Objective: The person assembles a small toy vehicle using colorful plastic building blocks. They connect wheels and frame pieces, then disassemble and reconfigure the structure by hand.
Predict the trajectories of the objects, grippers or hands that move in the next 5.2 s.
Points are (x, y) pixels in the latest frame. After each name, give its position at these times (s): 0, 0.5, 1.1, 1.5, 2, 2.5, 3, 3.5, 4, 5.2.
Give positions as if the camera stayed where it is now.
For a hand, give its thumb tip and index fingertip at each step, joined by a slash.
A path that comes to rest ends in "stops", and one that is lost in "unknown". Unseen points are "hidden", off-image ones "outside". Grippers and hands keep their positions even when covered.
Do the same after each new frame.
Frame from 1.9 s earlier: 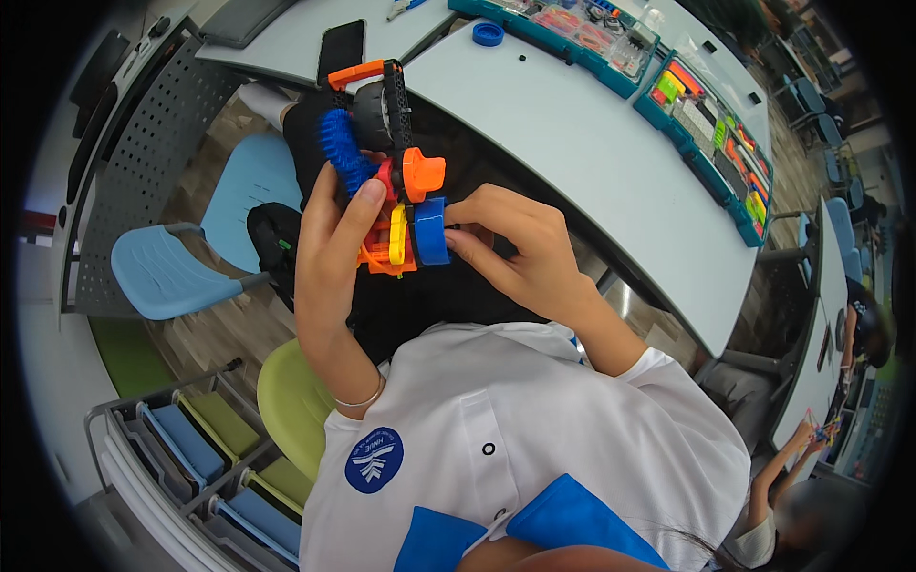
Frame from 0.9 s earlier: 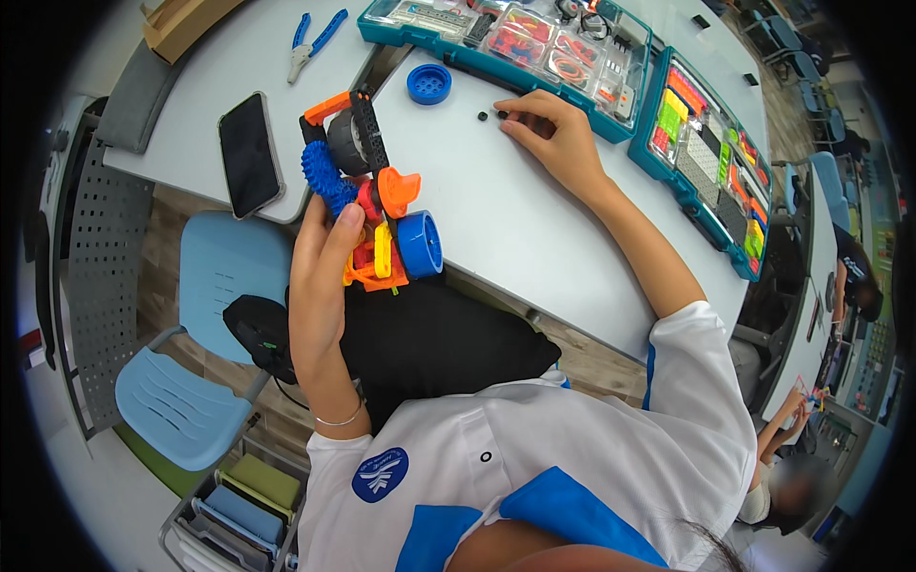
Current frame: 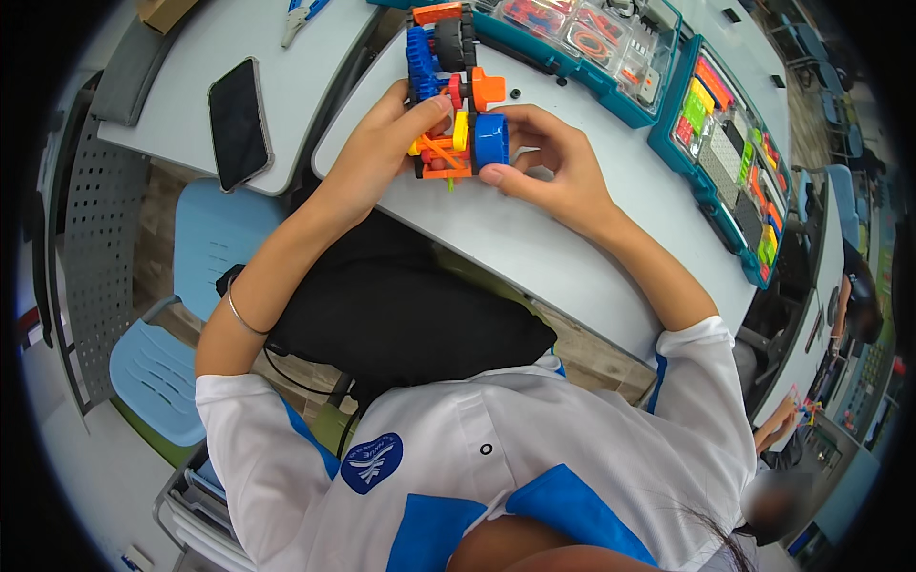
colorful toy vehicle frame: (444, 100) (378, 57) (410, 53) (450, 77) (443, 94) (453, 111) (371, 94) (392, 107) (431, 149) (430, 202)
blue plastic wheel: (490, 142) (483, 131) hidden hidden hidden hidden (407, 90) stops
orange round plastic piece: (487, 89) (409, 23) (450, 35) (500, 78) (495, 101) (504, 118) (513, 109) (497, 96) stops
orange flat connector plate: (437, 13) (440, 4) outside outside outside (469, 13) (339, 4) (389, 7) (478, 64) (480, 116)
black tire wheel with gray hub: (451, 44) (363, 5) outside (461, 25) (458, 41) (477, 60) (365, 35) (402, 51) (468, 114) (468, 168)
short axle with red and gray spacers: hidden hidden hidden hidden hidden hidden hidden (378, 52) (447, 100) hidden
left hand: (446, 91)/(451, 93) (363, 46)/(398, 53) (406, 56)/(417, 43) (453, 80)/(456, 68) (467, 97)/(460, 83) (477, 119)/(469, 91) (371, 77)/(386, 72) (402, 107)/(411, 97) (454, 171)/(451, 143) (482, 96)/(472, 132)
right hand: (492, 168)/(487, 119) (473, 159)/(480, 99) (467, 126)/(467, 90) (486, 103)/(495, 59) (476, 136)/(488, 79) (484, 139)/(508, 111) (506, 121)/(499, 93) (480, 129)/(478, 68) (491, 99)/(488, 97) (474, 115)/(461, 143)

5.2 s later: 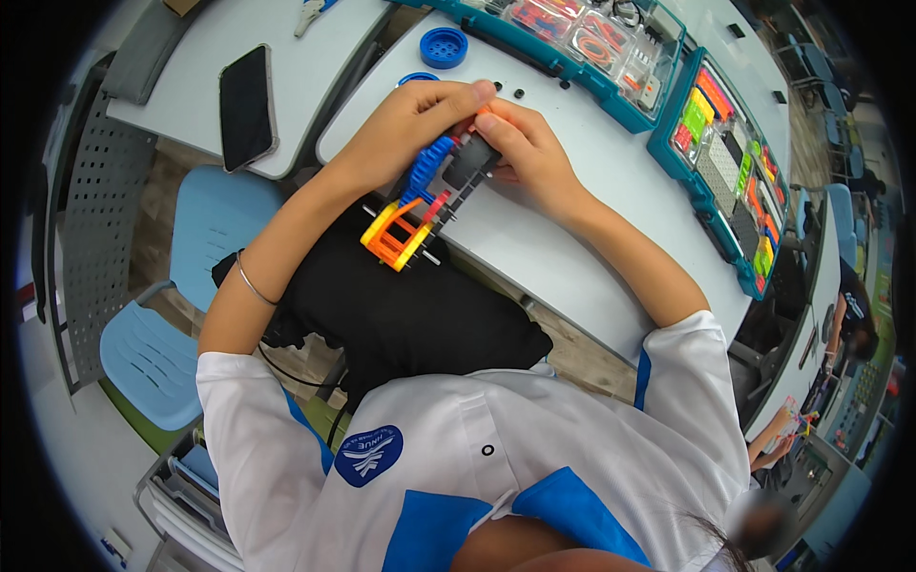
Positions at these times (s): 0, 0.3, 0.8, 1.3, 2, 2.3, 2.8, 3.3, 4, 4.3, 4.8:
colorful toy vehicle frame: (429, 193) (430, 195) (426, 182) (426, 188) (432, 169) (425, 169) (426, 183) (427, 182) (442, 186) (460, 198) (461, 169)
orange flat connector plate: (482, 112) (480, 114) hidden hidden (472, 88) (459, 87) (448, 95) (470, 105) (457, 75) (509, 123) (509, 123)
black tire wheel with gray hub: (468, 162) (465, 162) (468, 144) (474, 153) (460, 138) (451, 128) (460, 145) (450, 135) (472, 143) (501, 163) (515, 133)
left hand: (485, 91)/(474, 128) (478, 93)/(460, 136) (490, 71)/(480, 118) (491, 83)/(472, 128) (476, 106)/(474, 100) (464, 92)/(461, 105) (474, 106)/(446, 119) (473, 99)/(452, 116) (477, 92)/(473, 105) (486, 93)/(468, 129) (487, 120)/(486, 123)
right hand: (477, 110)/(462, 138) (476, 120)/(453, 143) (478, 99)/(448, 121) (481, 106)/(449, 124) (498, 97)/(478, 116) (486, 108)/(464, 118) (483, 116)/(456, 125) (478, 115)/(459, 134) (508, 126)/(491, 143) (533, 153)/(516, 163) (552, 127)/(531, 129)

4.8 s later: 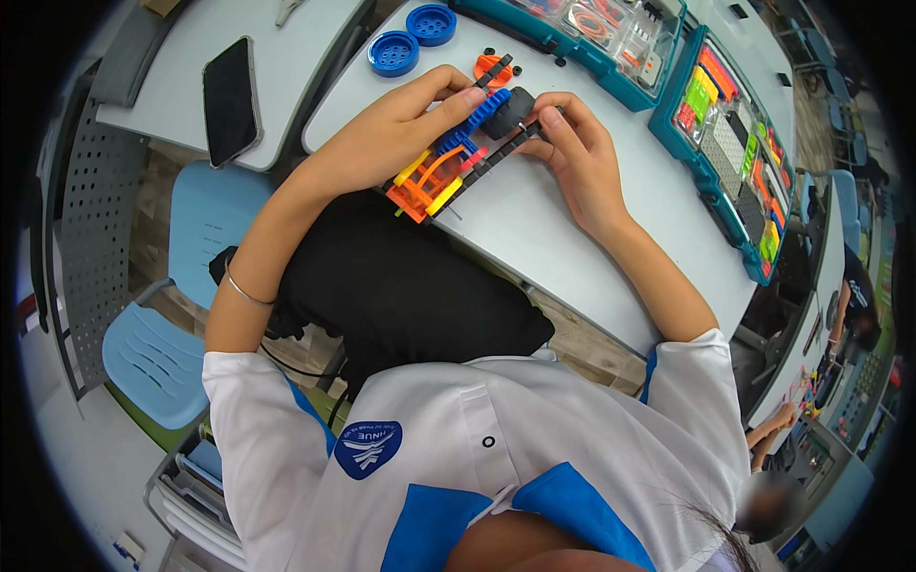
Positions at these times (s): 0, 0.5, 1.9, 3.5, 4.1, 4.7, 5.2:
colorful toy vehicle frame: (452, 152) (463, 158) (470, 144) (452, 122) (445, 166) stops
black tire wheel with gray hub: (508, 113) (531, 110) (557, 125) (576, 89) (568, 94) (569, 80) (565, 91)
short axle with red and gray spacers: hidden (508, 101) (535, 92) (564, 65) (548, 67) (528, 64) (507, 54)
left hand: (477, 100)/(477, 103) (504, 125)/(494, 110) (491, 167)/(497, 107) (465, 99)/(439, 69) (560, 87)/(560, 58) (555, 75)/(556, 66) (555, 84)/(558, 94)
right hand: (547, 105)/(525, 108) (531, 126)/(514, 102) (520, 135)/(551, 103) (577, 102)/(569, 61) (550, 122)/(586, 50) (563, 115)/(584, 80) (550, 125)/(578, 85)

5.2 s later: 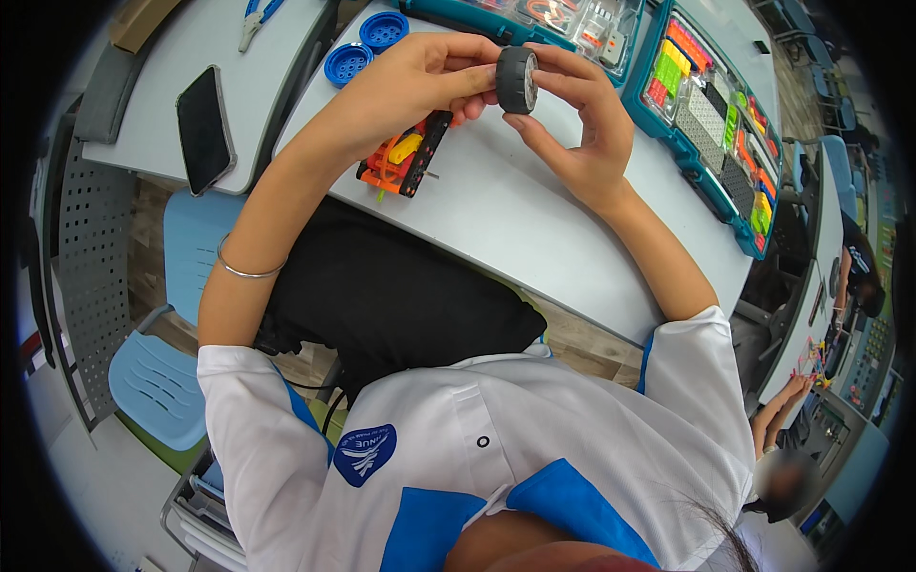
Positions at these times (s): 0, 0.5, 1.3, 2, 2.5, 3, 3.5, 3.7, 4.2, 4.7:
black tire wheel with gray hub: (517, 80) (624, 42) (531, 85) stops
short axle with red and gray spacers: (458, 51) (437, 45) (509, 87) (515, 102) (512, 98) (512, 103) (515, 110) (518, 117) hidden hidden
left hand: (506, 75)/(514, 85) (435, 47)/(445, 58) (494, 90)/(507, 78) (498, 98)/(493, 94) (501, 97)/(487, 104) (503, 105)/(489, 109) (500, 116)/(496, 106) (501, 121)/(500, 111) (502, 137)/(511, 128) (502, 145)/(519, 136)
right hand: (512, 117)/(533, 72) (603, 68)/(629, 41) (519, 118)/(525, 72) (508, 121)/(498, 94) (514, 116)/(507, 98) (513, 119)/(501, 100) (524, 116)/(505, 115) (524, 122)/(509, 124) (531, 136)/(506, 140) (529, 151)/(494, 136)

